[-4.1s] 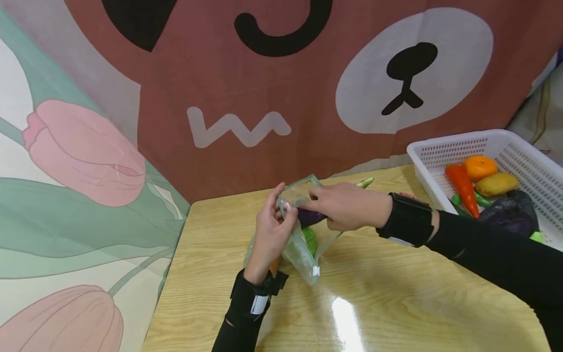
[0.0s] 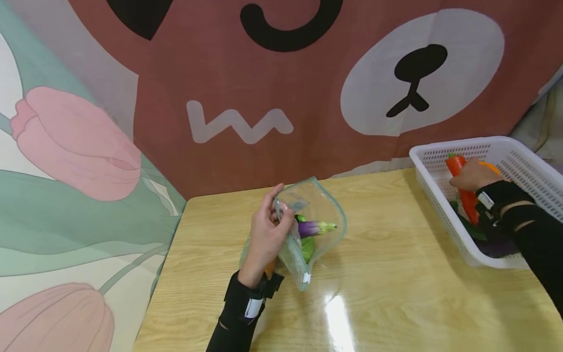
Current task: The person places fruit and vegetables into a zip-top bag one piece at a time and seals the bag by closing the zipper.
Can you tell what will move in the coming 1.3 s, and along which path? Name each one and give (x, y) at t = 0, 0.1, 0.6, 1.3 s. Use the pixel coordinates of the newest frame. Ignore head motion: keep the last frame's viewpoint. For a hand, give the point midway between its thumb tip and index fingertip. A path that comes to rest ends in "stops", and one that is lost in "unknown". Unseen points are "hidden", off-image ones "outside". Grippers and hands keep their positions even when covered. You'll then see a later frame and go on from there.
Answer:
red chili pepper: (464, 186) (465, 183) (474, 147) (434, 144)
right hand: (466, 181) (469, 176) (482, 139) (441, 133)

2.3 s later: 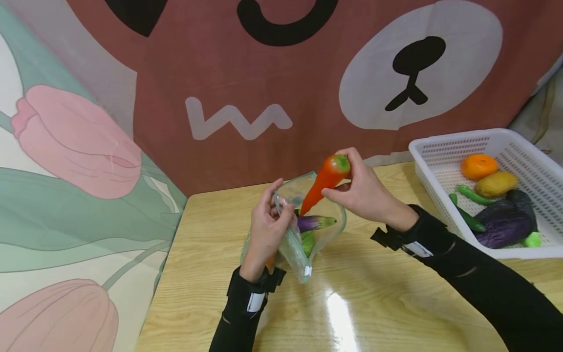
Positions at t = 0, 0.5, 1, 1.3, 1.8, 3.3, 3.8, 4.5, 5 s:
red chili pepper: (325, 181) (303, 195) (301, 213) (302, 213) hidden hidden hidden hidden hidden
green cucumber: (471, 220) (471, 220) (471, 220) (471, 220) (471, 220) hidden hidden (470, 149) (477, 123)
right hand: (329, 176) (297, 201) (292, 214) (294, 216) (321, 198) unknown

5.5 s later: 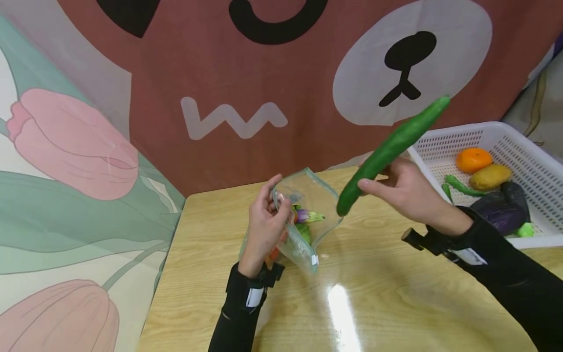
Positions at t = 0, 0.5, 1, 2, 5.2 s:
green cucumber: hidden (309, 197) (299, 203) (294, 214) (297, 218)

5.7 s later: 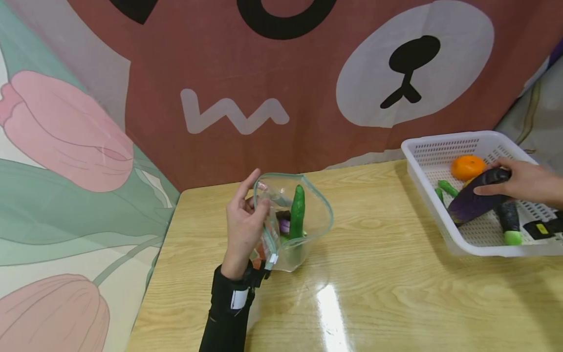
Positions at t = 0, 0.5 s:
large purple eggplant: (479, 195) (469, 166)
right hand: (489, 182) (478, 153)

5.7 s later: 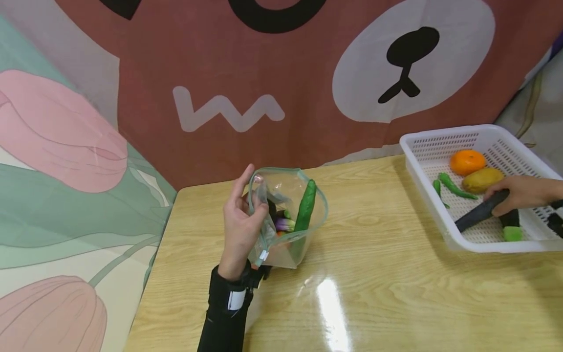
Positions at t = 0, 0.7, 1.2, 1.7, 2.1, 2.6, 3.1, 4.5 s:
slim dark eggplant with green stem: (482, 210) (489, 160) (415, 173) (323, 200) (295, 207) (285, 209) (282, 216) (270, 210)
right hand: (493, 210) (493, 156) (420, 174) (323, 201) (296, 211) (285, 213) (278, 215) (300, 206)

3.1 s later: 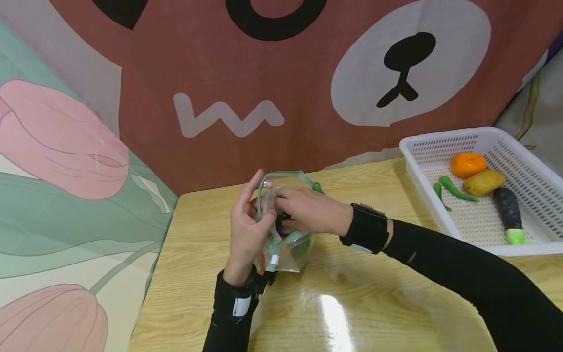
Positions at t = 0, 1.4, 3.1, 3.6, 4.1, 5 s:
clear zip-top bag: (286, 225) (286, 221) (274, 221) (270, 226) (276, 224) (283, 219)
slim dark eggplant with green stem: (282, 221) (271, 215) stops
yellow potato: (484, 183) (484, 183) hidden hidden (489, 175) (375, 152)
left hand: (270, 191) (267, 190) (244, 199) (241, 201) (248, 196) (259, 189)
right hand: (279, 219) (300, 210) unknown

